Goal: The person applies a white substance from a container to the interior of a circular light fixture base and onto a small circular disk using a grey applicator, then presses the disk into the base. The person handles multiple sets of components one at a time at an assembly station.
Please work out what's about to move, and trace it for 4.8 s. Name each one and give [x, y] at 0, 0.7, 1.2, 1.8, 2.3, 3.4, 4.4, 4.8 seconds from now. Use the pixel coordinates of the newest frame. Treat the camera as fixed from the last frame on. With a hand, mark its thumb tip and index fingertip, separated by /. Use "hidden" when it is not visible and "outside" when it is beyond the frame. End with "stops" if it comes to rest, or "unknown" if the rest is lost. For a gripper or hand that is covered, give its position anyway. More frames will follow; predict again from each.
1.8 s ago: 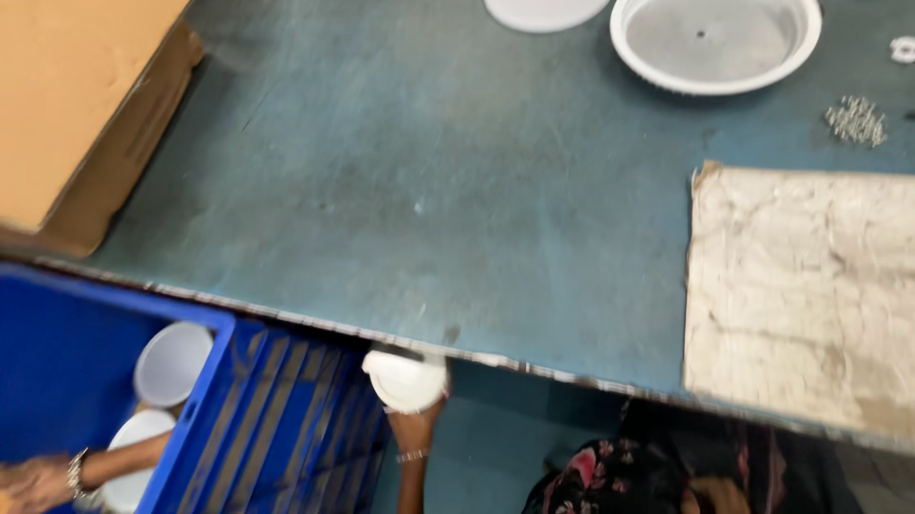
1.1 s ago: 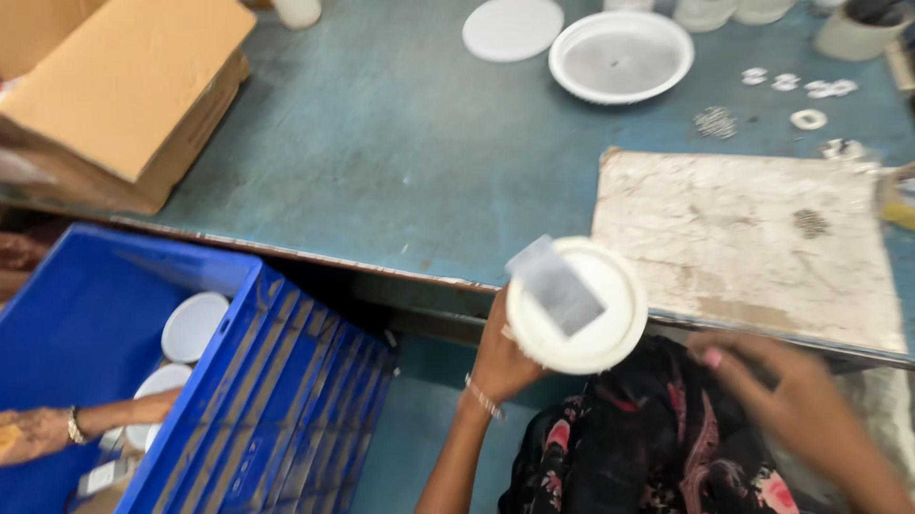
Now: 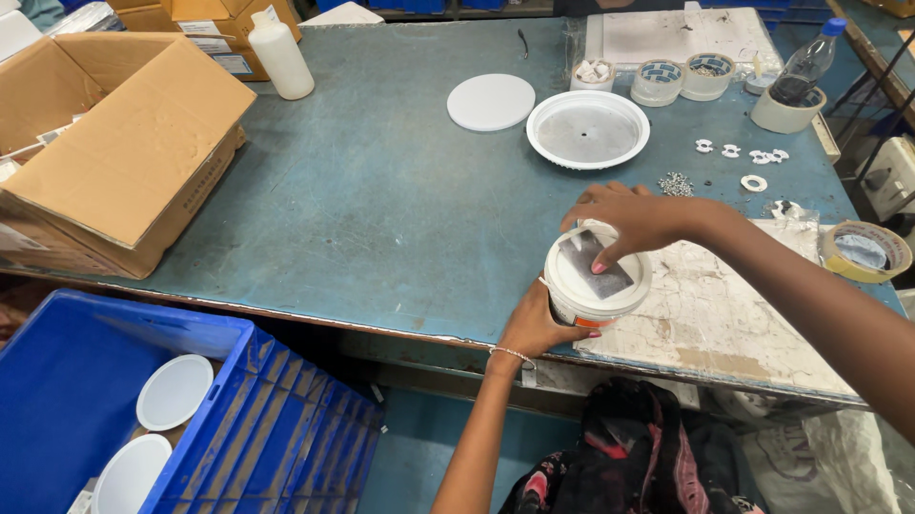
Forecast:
white paste tub with orange label: [592, 297] [590, 294] [590, 294] [590, 294] [590, 294] [590, 294] [591, 261] [615, 287]
round white tub lid: [598, 273] [588, 276] [588, 276] [603, 265] [603, 254] [491, 227] [457, 269] [457, 269]
flat grey metal scraper: [595, 263] [585, 265] [592, 249] [728, 250] [673, 256] [673, 253] [757, 188] [695, 221]
left hand: [598, 335]/[563, 266] [513, 280]/[481, 226] [552, 251]/[517, 200] [621, 315]/[628, 196] [636, 301]/[635, 185] [475, 202]/[494, 191] [606, 319]/[556, 236] [610, 324]/[573, 246]
right hand: [596, 273]/[565, 237] [595, 278]/[566, 242] [601, 251]/[585, 214] [742, 256]/[737, 244] [679, 269]/[683, 263] [681, 264]/[683, 259] [775, 198]/[774, 176] [664, 271]/[638, 254]

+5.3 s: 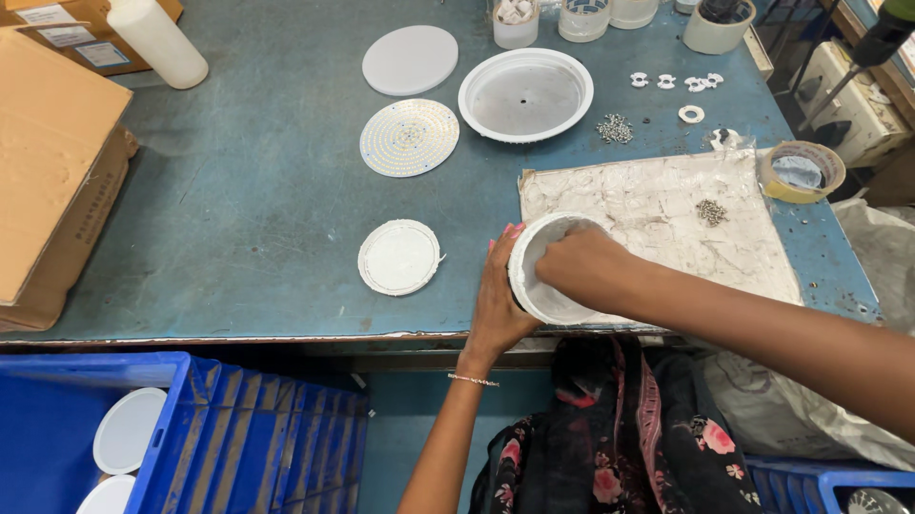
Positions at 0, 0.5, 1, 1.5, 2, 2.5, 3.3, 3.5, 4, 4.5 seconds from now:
white paste tub with orange label: [560, 271] [562, 273] [564, 273] [557, 269] [559, 271] [508, 227] [476, 214] stops
flat grey metal scraper: [580, 221] [542, 247] [542, 253] [542, 259] [543, 274] [557, 205] [533, 66] [541, 80] [555, 94] [634, 162]
round white light fixture base: [525, 96] [525, 96] [525, 96] [525, 96] [525, 96] [525, 96] [517, 84] [523, 94] [534, 98] [610, 185]
left hand: [563, 303]/[517, 232] [561, 301]/[519, 234] [560, 299]/[519, 234] [562, 295]/[518, 233] [564, 295]/[520, 233] [542, 271]/[481, 220] [588, 237]/[569, 215] [576, 171]/[553, 165] [543, 136]/[521, 150] [600, 242]/[565, 232]
right hand: [567, 278]/[567, 278] [559, 284]/[558, 279] [576, 286]/[575, 289] [552, 267]/[540, 260] [549, 275]/[532, 263] [556, 204]/[536, 194] [551, 71]/[531, 58] [547, 97]/[545, 96] [586, 114]/[559, 105] [682, 193]/[662, 173]

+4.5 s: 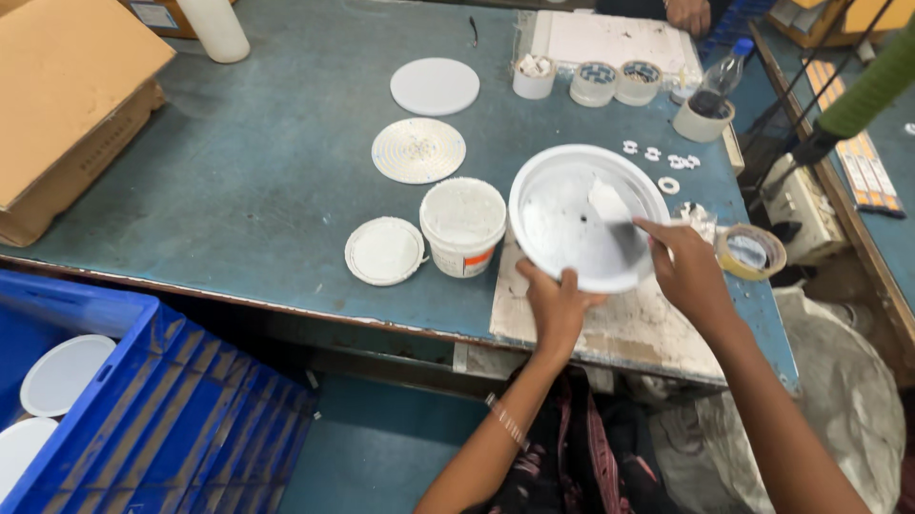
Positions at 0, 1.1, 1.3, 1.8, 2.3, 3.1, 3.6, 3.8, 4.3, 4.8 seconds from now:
flat grey metal scraper: [613, 207] [690, 294] [692, 287] [670, 273] [625, 343] [672, 285] [642, 354] [660, 376] [698, 351] [686, 404]
round white light fixture base: [588, 218] [652, 334] [663, 337] [663, 335] [651, 323] [657, 330] [649, 321] [648, 319] [660, 325] [685, 336]
left hand: [572, 270]/[543, 257] [604, 272]/[594, 303] [627, 271]/[618, 299] [633, 263]/[620, 290] [614, 255]/[598, 280] [623, 257]/[602, 286] [613, 252]/[593, 277] [609, 251]/[587, 276] [632, 257]/[609, 288] [669, 291]/[653, 315]
right hand: [650, 242]/[636, 222] [683, 296]/[691, 298] [682, 282]/[682, 285] [658, 283]/[662, 281] [640, 376]/[611, 344] [666, 295]/[667, 293] [669, 389]/[628, 360] [698, 405]/[652, 376] [703, 366]/[689, 341] [672, 410]/[675, 390]

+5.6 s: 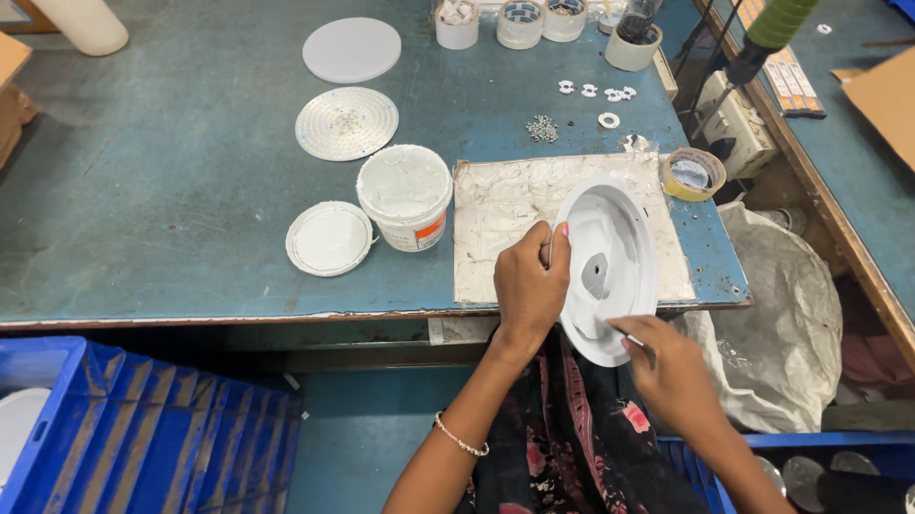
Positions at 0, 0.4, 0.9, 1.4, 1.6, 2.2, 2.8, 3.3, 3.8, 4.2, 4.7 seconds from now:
flat grey metal scraper: [623, 336] [625, 226] [667, 248] [602, 227] [584, 270] [586, 308] [604, 273] [638, 239] [629, 281] [623, 305] [645, 323]
round white light fixture base: [602, 270] [611, 275] [622, 272] [624, 282] [621, 274] stops
right hand: [629, 342]/[612, 320] [640, 247]/[634, 225] [656, 252]/[660, 246] [595, 239]/[595, 221] [609, 284]/[597, 262] [611, 325]/[580, 294] [628, 289]/[604, 265] [657, 251]/[638, 233] [655, 298]/[632, 277] [650, 326]/[621, 303] [647, 333]/[644, 315]

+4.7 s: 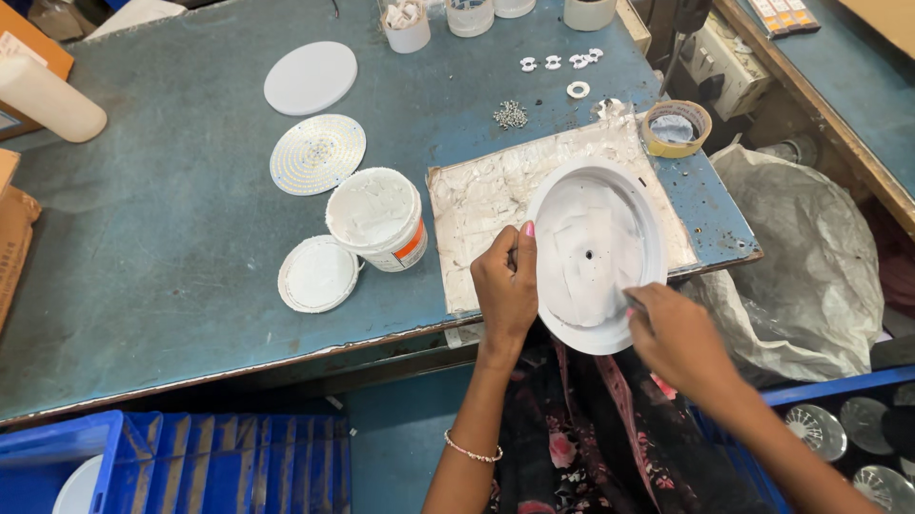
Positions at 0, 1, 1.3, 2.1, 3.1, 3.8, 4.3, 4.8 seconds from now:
white paste tub with orange label: [377, 218] [377, 218] [377, 218] [371, 218] [422, 230] [424, 228] [426, 227] [414, 222]
flat grey metal scraper: [628, 303] [612, 292] [608, 205] [565, 216] [421, 233] [413, 229] [404, 225] [414, 219]
round white light fixture base: [593, 256] [578, 245] [575, 249] [574, 268] stops
left hand: [529, 225]/[525, 267] [498, 209]/[495, 243] [479, 247]/[464, 255] [419, 237]/[334, 234] [448, 254]/[367, 222] stops
right hand: [631, 313]/[626, 294] [649, 295]/[601, 287] [613, 216]/[596, 202] [577, 222]/[565, 214] [422, 239]/[437, 230] [424, 226]/[413, 215] [414, 230]/[412, 216] [426, 217]/[411, 205]

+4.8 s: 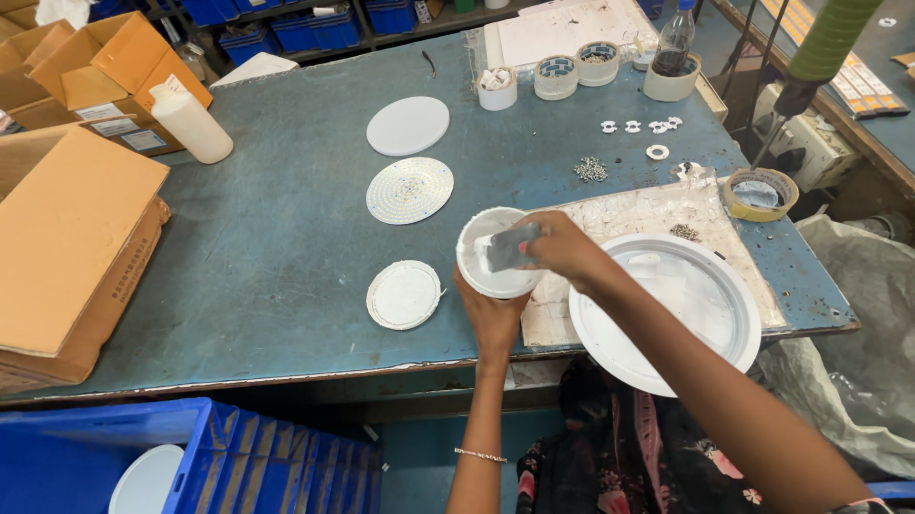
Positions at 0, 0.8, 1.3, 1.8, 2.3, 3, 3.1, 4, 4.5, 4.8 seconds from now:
flat grey metal scraper: [510, 248] [681, 261] [685, 297] [748, 264] [791, 270] [690, 280] [685, 307] [700, 355] [750, 278] [735, 358]
round white light fixture base: [663, 313] [654, 308] [665, 309] [708, 314] [727, 315] [721, 310] [717, 308] [696, 294] stops
left hand: [535, 282]/[469, 250] [565, 297]/[561, 304] [589, 269]/[591, 304] [652, 276]/[645, 311] [685, 279]/[674, 314] [665, 259]/[652, 295] [657, 255]/[649, 291] [630, 234]/[618, 271] [634, 236]/[634, 270] [634, 246]/[634, 276]
right hand: [523, 247]/[508, 236] [690, 271]/[674, 250] [698, 328]/[681, 297] [736, 260]/[731, 262] [776, 265]/[774, 264] [693, 295]/[685, 262] [699, 322]/[678, 287] [715, 382]/[681, 353] [767, 293]/[745, 269] [747, 372]/[726, 339]

